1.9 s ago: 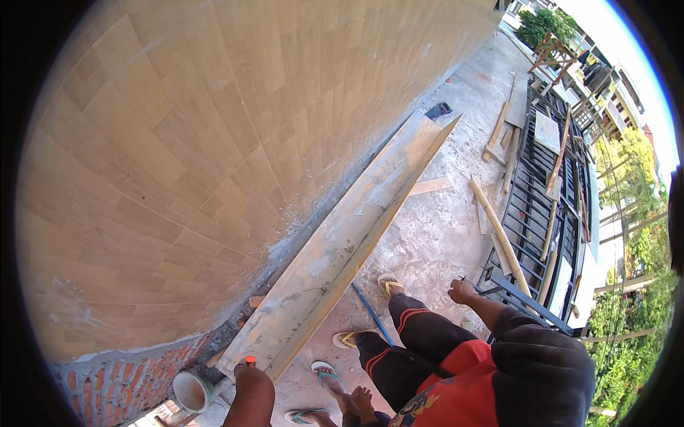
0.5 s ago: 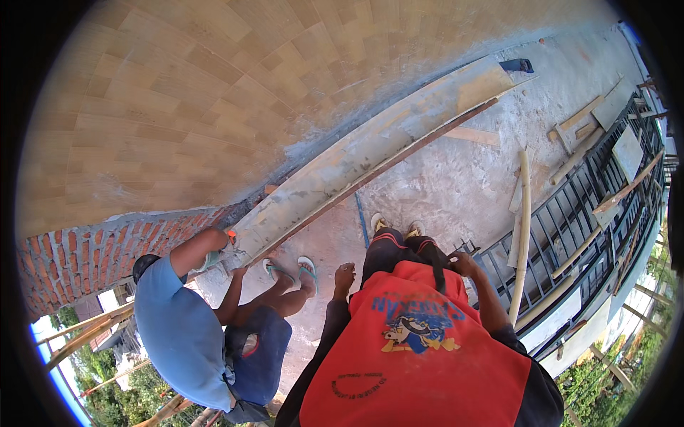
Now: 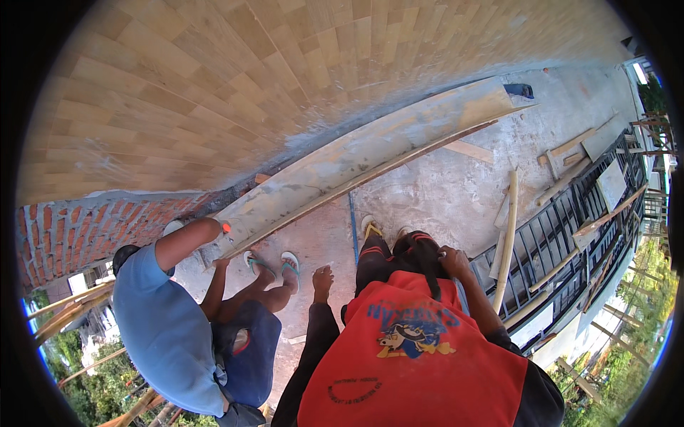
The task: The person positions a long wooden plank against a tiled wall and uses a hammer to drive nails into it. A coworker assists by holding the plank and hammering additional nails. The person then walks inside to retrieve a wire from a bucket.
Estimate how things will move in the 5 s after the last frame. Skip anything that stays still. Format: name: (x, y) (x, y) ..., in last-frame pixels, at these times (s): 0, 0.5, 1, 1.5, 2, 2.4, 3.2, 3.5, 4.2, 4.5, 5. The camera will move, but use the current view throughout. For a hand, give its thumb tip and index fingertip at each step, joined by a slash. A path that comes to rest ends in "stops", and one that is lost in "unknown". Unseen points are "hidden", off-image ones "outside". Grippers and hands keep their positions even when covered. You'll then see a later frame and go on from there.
long L-shaped wooden plank form: (353, 165) (353, 165) (373, 164) (374, 155) (373, 152) (367, 155) (339, 166) (335, 166) (334, 166) (334, 165) (360, 159)
metal nail: hidden hidden hidden (404, 156) (403, 153) (406, 154) (412, 149) (412, 145) (413, 146) (411, 147) (408, 152)
left hand: (329, 266)/(328, 265) (353, 233)/(344, 225) (367, 183)/(357, 180) (370, 173)/(357, 174) (371, 170)/(360, 169) (372, 171)/(361, 170) (379, 166)/(369, 165) (378, 165)/(368, 163) (378, 167)/(369, 165) (376, 165)/(367, 163) (372, 169)/(362, 168)
right hand: (439, 259)/(439, 252) (416, 227)/(419, 224) (399, 167)/(402, 166) (407, 160)/(408, 165) (405, 155)/(405, 158) (407, 157)/(408, 160) (412, 151)/(413, 153) (413, 150)/(411, 149) (415, 152)/(412, 154) (411, 151)/(410, 153) (413, 157)/(411, 159)

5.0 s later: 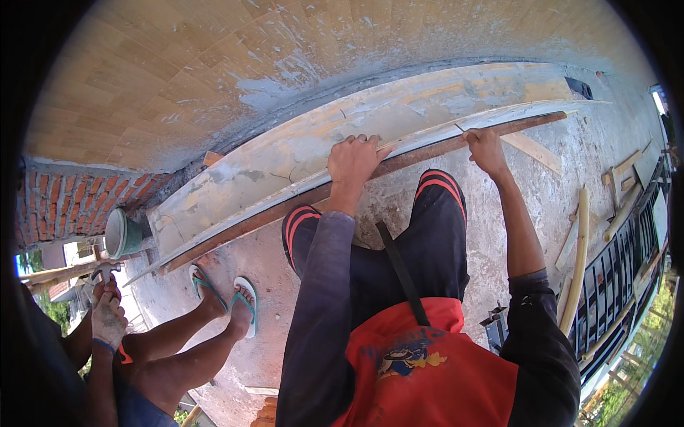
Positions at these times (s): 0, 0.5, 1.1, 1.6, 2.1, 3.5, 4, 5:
long L-shaped wooden plank form: (369, 133) (380, 132) (392, 128) (359, 138) (403, 127) (342, 152) (366, 143) (357, 169)
metal nail: (460, 127) (462, 125) (501, 56) hidden hidden hidden hidden hidden
left hand: (391, 150)/(371, 146) (390, 150)/(367, 147) (388, 148)/(365, 144) (397, 159)/(376, 153) (386, 151)/(362, 146) (401, 148)/(379, 138) (401, 165)/(378, 154) (407, 214)/(396, 207)
right hand: (469, 136)/(463, 142) (485, 134)/(476, 128) (514, 73)/(514, 67) (467, 266)/(460, 267) (477, 229)/(473, 227) (453, 201)/(468, 190) (455, 223)/(472, 209) (356, 235)/(348, 210)

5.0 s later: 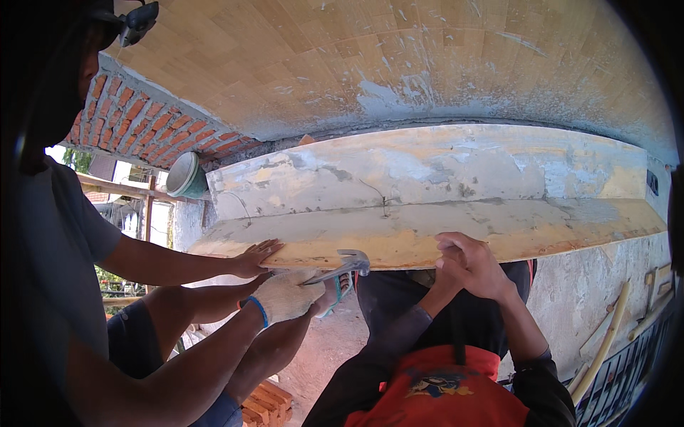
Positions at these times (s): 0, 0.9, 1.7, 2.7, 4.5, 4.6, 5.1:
long L-shaped wooden plank form: (449, 203) (516, 206) (524, 204) (497, 200) (499, 204) (500, 203) (504, 200)
metal nail: hidden hidden hidden (528, 181) (511, 232) (513, 231) (516, 224)
left hand: (480, 259)/(472, 249) (464, 263)/(459, 252) (462, 259)/(457, 252) (476, 264)/(469, 255) (472, 272)/(465, 266) (473, 271)/(465, 265) (475, 265)/(468, 258)
right hand: (442, 262)/(441, 237) (527, 305)/(529, 302) (481, 330)/(481, 332) (523, 190)/(521, 185) (508, 235)/(514, 230) (510, 232)/(515, 228) (513, 226)/(517, 222)

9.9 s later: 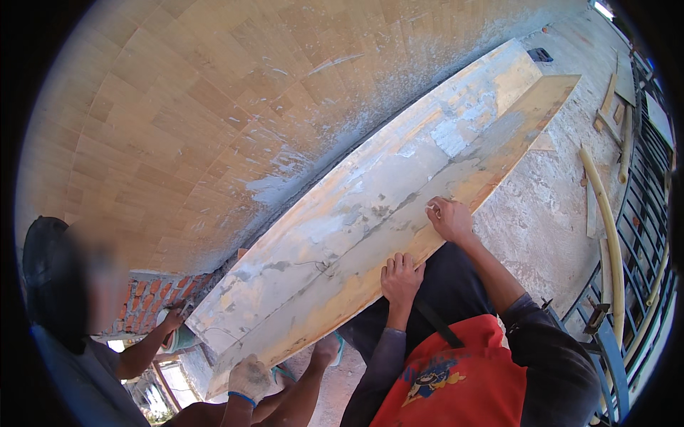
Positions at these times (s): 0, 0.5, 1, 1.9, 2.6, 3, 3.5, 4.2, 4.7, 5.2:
long L-shaped wooden plank form: (415, 193) (371, 232) (371, 230) (372, 228) (382, 195) (395, 212) (390, 237) (416, 229) (422, 221) (422, 221)
left hand: (424, 263)/(410, 260) (428, 257)/(414, 251) (430, 255)/(416, 250) (432, 263)/(420, 257) (424, 286)/(428, 275) (432, 307)/(429, 296) (438, 413)/(430, 410) (496, 425)/outside unknown
right hand: (430, 209)/(433, 204) (433, 202)/(436, 198) (435, 201)/(436, 198) (439, 207)/(441, 204) (448, 238)/(449, 232) (454, 306)/(455, 297) (479, 378)/(484, 371) (381, 194)/(385, 193) (415, 210)/(396, 190) (412, 210)/(396, 191)

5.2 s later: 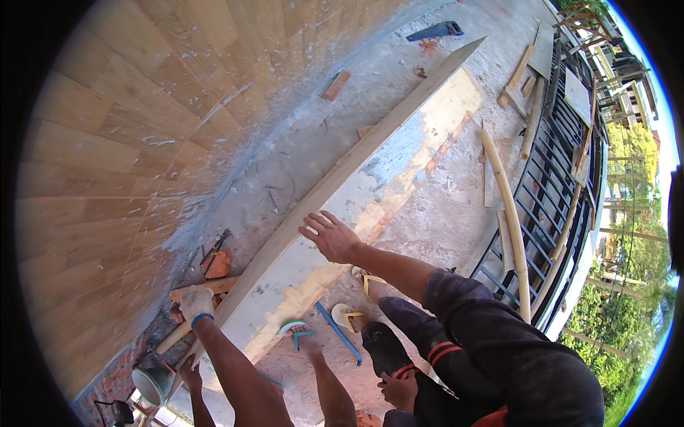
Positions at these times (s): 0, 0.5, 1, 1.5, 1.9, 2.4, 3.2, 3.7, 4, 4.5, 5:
right hand: (320, 243)/(303, 227) (431, 314)/(428, 302) (426, 274)/(420, 261) (433, 319)/(429, 306) (472, 300)/(470, 292) (496, 240)/(491, 236) (483, 308)/(480, 308) (516, 266)/(510, 265) (554, 212)/(549, 213) (579, 153)/(573, 158) (578, 85)/(575, 86)

